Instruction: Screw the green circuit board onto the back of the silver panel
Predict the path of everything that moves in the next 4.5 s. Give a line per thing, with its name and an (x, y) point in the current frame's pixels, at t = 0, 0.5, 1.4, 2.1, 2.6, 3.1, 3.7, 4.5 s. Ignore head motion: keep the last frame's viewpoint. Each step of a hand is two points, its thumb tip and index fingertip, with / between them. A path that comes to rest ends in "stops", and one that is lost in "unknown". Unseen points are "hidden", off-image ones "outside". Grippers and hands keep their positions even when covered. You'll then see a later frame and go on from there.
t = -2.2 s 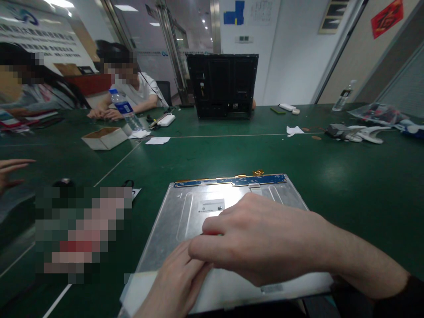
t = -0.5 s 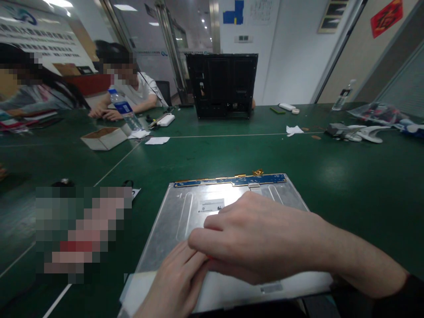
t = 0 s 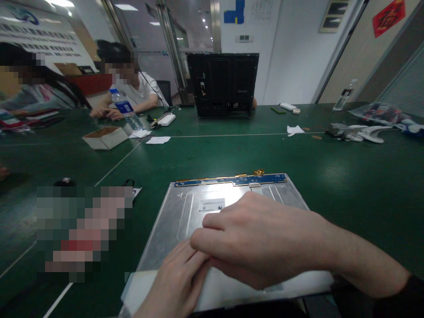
red and black screwdriver: hidden (213, 233) hidden (213, 255) (214, 253) hidden hidden hidden
left hand: (205, 261)/(212, 271) (206, 263)/(209, 270) (204, 262)/(206, 279) (206, 260)/(217, 261) (206, 260)/(210, 272) (207, 260)/(218, 260) (208, 259)/(222, 255) (206, 260)/(215, 263)
right hand: (219, 257)/(210, 254) (206, 268)/(211, 258) (213, 263)/(212, 252) (218, 261)/(213, 250) (216, 258)/(213, 251) (226, 259)/(215, 254) (231, 262)/(216, 255) (220, 254)/(210, 249)

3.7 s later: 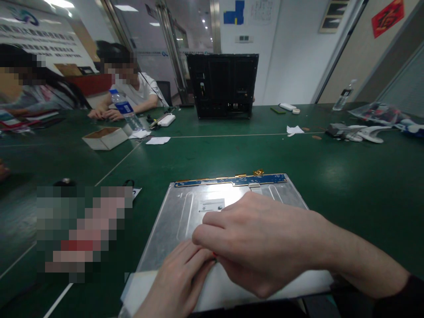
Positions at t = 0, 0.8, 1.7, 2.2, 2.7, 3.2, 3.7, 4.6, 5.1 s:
left hand: (208, 259)/(221, 255) (206, 260)/(215, 264) stops
right hand: (231, 262)/(215, 255) (220, 254)/(209, 250) (214, 252)/(214, 238) (222, 246)/(220, 238) (214, 250)/(214, 235) (225, 247)/(220, 240) (217, 250)/(215, 237) (216, 254)/(216, 240) (216, 250)/(214, 239)

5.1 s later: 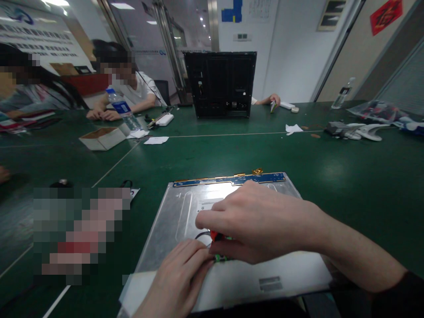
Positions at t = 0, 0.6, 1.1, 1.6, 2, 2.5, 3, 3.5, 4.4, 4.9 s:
right hand: (215, 247)/(213, 236) (218, 244)/(215, 235) (224, 248)/(217, 237) (215, 252)/(213, 236) (219, 242)/(214, 233) (223, 244)/(218, 235) (215, 244)/(214, 235) (220, 242)/(219, 236) (215, 248)/(213, 238) (220, 244)/(214, 237)

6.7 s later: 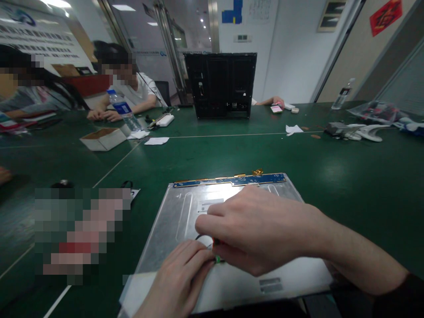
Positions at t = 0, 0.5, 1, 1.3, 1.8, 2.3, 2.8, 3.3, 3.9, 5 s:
right hand: (221, 247)/(216, 240) (227, 253)/(219, 243) (217, 257)/(213, 242) (224, 251)/(213, 244) (226, 260)/(212, 246) (222, 259)/(215, 244) (213, 253)/(215, 240) (212, 248)/(214, 239) (217, 250)/(212, 241) (226, 261)/(214, 247)

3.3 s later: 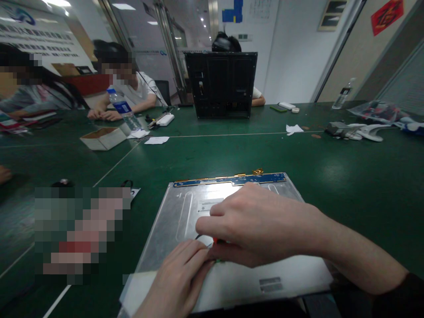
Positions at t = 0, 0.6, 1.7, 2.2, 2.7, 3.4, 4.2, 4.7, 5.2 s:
right hand: (212, 248)/(214, 238) (216, 249)/(212, 240) (225, 261)/(214, 246) (212, 262)/(214, 244) (215, 250)/(213, 238) (220, 249)/(213, 241) (222, 251)/(215, 242) (214, 252)/(213, 240) (206, 260)/(225, 240)

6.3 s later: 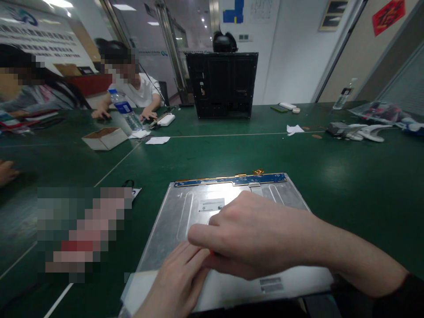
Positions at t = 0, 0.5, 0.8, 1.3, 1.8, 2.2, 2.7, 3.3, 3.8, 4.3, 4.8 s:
left hand: (206, 261)/(210, 272) (205, 262)/(217, 260) (206, 262)/(210, 269) (207, 262)/(217, 261) (207, 260)/(217, 260) (207, 260)/(218, 258) (206, 263)/(212, 265) (208, 262)/(216, 264) (207, 260)/(216, 262) (205, 260)/(211, 264) (205, 261)/(214, 261)
right hand: (210, 260)/(205, 248) (209, 278)/(204, 256) (210, 260)/(213, 249) (206, 277)/(205, 248) (216, 260)/(205, 251) (213, 257)/(208, 247) (207, 277)/(206, 252) (209, 260)/(210, 245) (214, 252)/(208, 243) (208, 258)/(209, 248) (205, 267)/(205, 249)

